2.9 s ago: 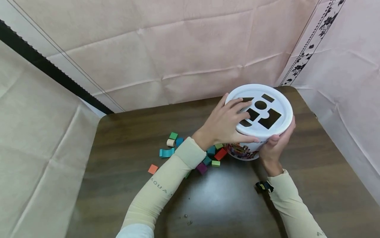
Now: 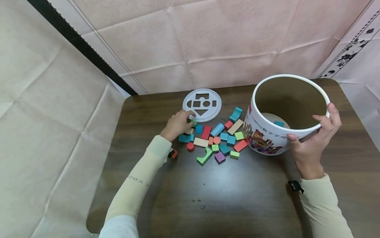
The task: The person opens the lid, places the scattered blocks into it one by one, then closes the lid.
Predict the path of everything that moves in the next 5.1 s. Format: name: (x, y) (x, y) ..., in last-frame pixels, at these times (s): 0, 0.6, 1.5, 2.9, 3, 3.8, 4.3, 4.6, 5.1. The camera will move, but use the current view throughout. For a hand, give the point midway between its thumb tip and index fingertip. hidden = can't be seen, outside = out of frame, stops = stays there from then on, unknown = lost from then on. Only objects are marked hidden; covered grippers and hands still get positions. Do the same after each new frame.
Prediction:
dark green cube block: (194, 124) (195, 124) (202, 113) hidden hidden hidden (289, 126) stops
left hand: (193, 120) (195, 125) (204, 115) unknown

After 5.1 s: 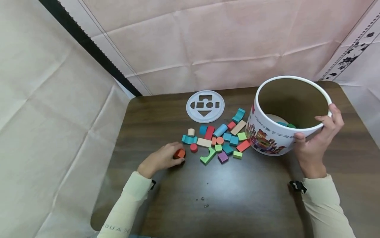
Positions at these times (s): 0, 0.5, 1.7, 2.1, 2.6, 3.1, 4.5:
orange cube block: (180, 154) (197, 136) (285, 115) hidden hidden hidden hidden
left hand: (183, 157) (202, 138) (281, 118) (274, 125) (282, 112) (206, 126) (196, 132)
right hand: (305, 126) (305, 125) (309, 125) (309, 126) (308, 126) (305, 126) (313, 130)

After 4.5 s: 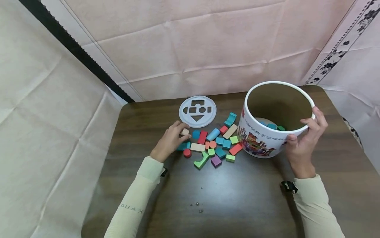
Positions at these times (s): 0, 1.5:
left hand: (189, 133) (271, 125)

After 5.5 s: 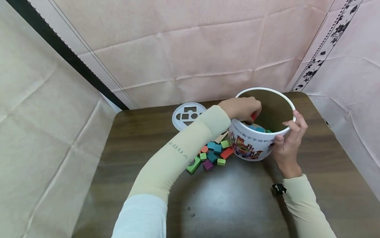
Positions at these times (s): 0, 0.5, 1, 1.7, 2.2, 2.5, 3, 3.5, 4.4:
light green arch block: (194, 166) (194, 166) (194, 166) (194, 162) (194, 166) (197, 160) (237, 117) (264, 110) (265, 129)
left hand: (254, 122) (261, 121) (236, 110) (195, 163) (195, 166) (201, 159) (240, 122) (261, 114) (266, 115)

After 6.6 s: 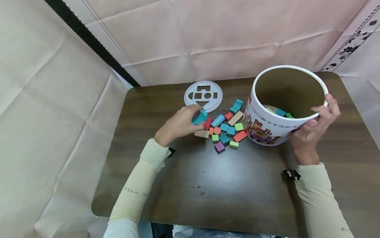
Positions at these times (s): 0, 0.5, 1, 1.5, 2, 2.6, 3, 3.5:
teal arch block: (201, 118) (259, 92) (262, 100) (264, 105) stops
left hand: (203, 119) (263, 92) (281, 105) (282, 102) (255, 97) (203, 120) (202, 123) (201, 127)

